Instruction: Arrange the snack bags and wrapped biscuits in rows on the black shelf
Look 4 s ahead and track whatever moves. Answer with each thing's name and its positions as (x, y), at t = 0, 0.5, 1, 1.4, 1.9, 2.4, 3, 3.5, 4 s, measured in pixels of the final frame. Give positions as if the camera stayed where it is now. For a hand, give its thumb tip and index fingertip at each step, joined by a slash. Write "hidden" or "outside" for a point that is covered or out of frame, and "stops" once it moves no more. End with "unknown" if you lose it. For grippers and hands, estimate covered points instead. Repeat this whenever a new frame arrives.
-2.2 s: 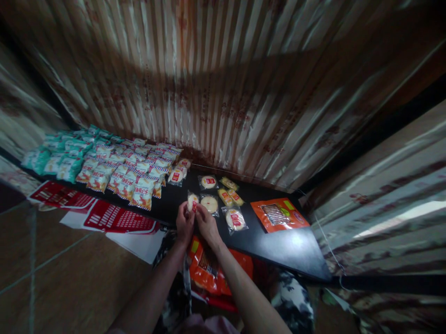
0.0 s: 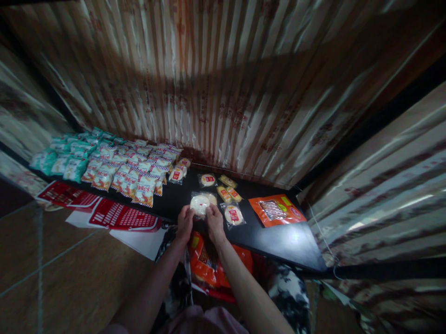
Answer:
wrapped round rice cracker: (199, 204) (200, 206) (198, 203) (196, 205) (196, 202) (194, 201) (188, 200) (185, 198) (181, 190)
left hand: (194, 209)/(194, 207) (194, 210)/(195, 208) (190, 207)/(191, 204) (188, 208)/(188, 202) (192, 208)/(192, 205) (194, 209)/(193, 204) (181, 203)/(189, 208) (178, 200)/(184, 206) (174, 193)/(178, 195)

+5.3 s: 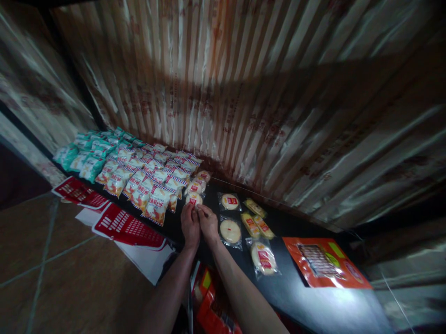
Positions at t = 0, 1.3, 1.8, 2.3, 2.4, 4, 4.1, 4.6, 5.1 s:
wrapped round rice cracker: (230, 231) (230, 231) (230, 231) (230, 231) (230, 231) (222, 251) (222, 251) (226, 250) (226, 254)
left hand: (193, 212)/(194, 205) (193, 209)/(194, 201) (192, 209)/(193, 200) (193, 211)/(197, 204) (197, 212)/(201, 206) (213, 243)/(216, 241) (211, 242)/(215, 239) (217, 247)/(218, 239) (219, 251)/(223, 245)
right hand: (199, 209)/(195, 207) (198, 202)/(196, 199) (198, 203)/(194, 200) (203, 207)/(198, 202) (206, 209)/(200, 204) (219, 266)/(219, 247) (220, 265)/(218, 247) (229, 254)/(227, 245) (232, 259)/(228, 252)

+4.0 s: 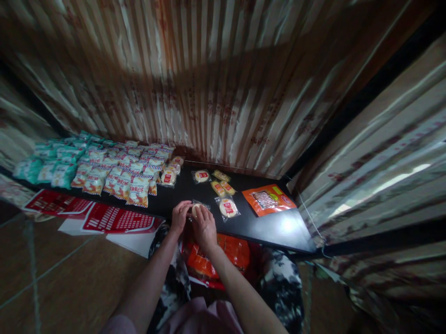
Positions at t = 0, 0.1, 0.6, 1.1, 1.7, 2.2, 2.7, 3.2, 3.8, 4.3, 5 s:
wrapped round rice cracker: (197, 210) (197, 210) (200, 208) (201, 212) (202, 214) (204, 220) (207, 218) (200, 219) (198, 223) (201, 225) (202, 218)
left hand: (189, 205)/(192, 204) (188, 205)/(191, 203) (192, 207)/(194, 202) (196, 211)/(199, 206) (197, 213)/(200, 208) (201, 227)/(205, 215) (200, 225)/(202, 217) (197, 221)/(198, 222) (189, 219)/(195, 221) (197, 225)/(202, 225) (198, 222)/(198, 217)
right hand: (197, 221)/(195, 208) (197, 220)/(194, 208) (202, 209)/(201, 205) (204, 211)/(202, 210) (207, 211)/(207, 212) (211, 213)/(211, 214) (216, 210)/(209, 212) (206, 220)/(206, 217) (207, 223)/(211, 223) (209, 224)/(204, 225) (205, 224)/(205, 216)

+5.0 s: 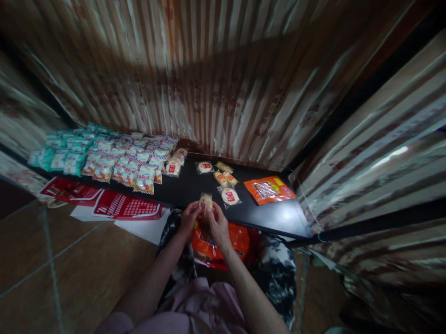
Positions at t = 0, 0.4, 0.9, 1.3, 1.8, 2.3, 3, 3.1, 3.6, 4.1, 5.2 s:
wrapped round rice cracker: (206, 203) (205, 205) (196, 199) (187, 193) (179, 186) (175, 180) (174, 174) (174, 174) (173, 171) stops
left hand: (202, 207)/(202, 203) (201, 207)/(201, 204) (191, 198)/(191, 195) (180, 194)/(179, 190) (172, 187)/(172, 183) (169, 181)/(168, 177) (170, 178)/(168, 175) (171, 179)/(168, 175) (172, 179)/(172, 175) stops
right hand: (209, 208)/(208, 203) (213, 207)/(210, 205) (204, 201)/(203, 200) (193, 196)/(192, 193) (185, 188)/(184, 188) (181, 182)/(180, 181) (180, 177)/(179, 176) (180, 177)/(179, 176) (179, 174)/(178, 173) stops

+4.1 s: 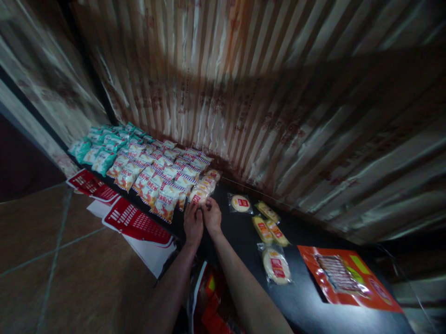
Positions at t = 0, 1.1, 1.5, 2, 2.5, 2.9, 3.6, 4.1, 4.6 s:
wrapped round rice cracker: (277, 266) (277, 266) (277, 266) (277, 266) (279, 268) (267, 261) (261, 274) stops
left hand: (198, 211)/(199, 204) (198, 210)/(199, 204) (201, 214)/(204, 209) (214, 229)/(221, 225) (238, 260)/(245, 256) (255, 281)/(260, 267) (250, 289)/(254, 276) (247, 290)/(255, 279) (253, 296)/(259, 282)
right hand: (204, 203)/(205, 199) (205, 208)/(203, 201) (211, 213)/(206, 208) (226, 227)/(220, 220) (261, 259)/(253, 247) (281, 282)/(275, 269) (287, 301)/(280, 284) (287, 301)/(285, 285) (279, 296)/(281, 282)

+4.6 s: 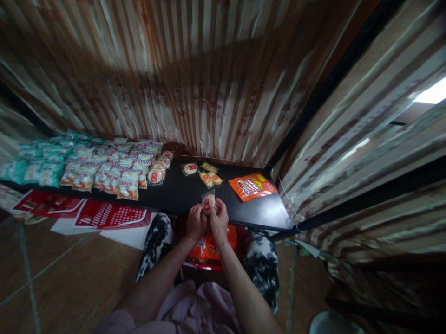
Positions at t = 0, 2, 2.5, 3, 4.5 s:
wrapped round rice cracker: (208, 202) (193, 203) (194, 200) (200, 199) (199, 202)
left hand: (203, 215)/(206, 207) (186, 202)/(191, 205) (185, 203)/(193, 205) (198, 206)/(200, 199) (193, 206)/(190, 198)
right hand: (212, 205)/(216, 200) (196, 214)/(190, 212) (196, 213)/(194, 208) (198, 207)/(201, 202) (206, 205)/(204, 202)

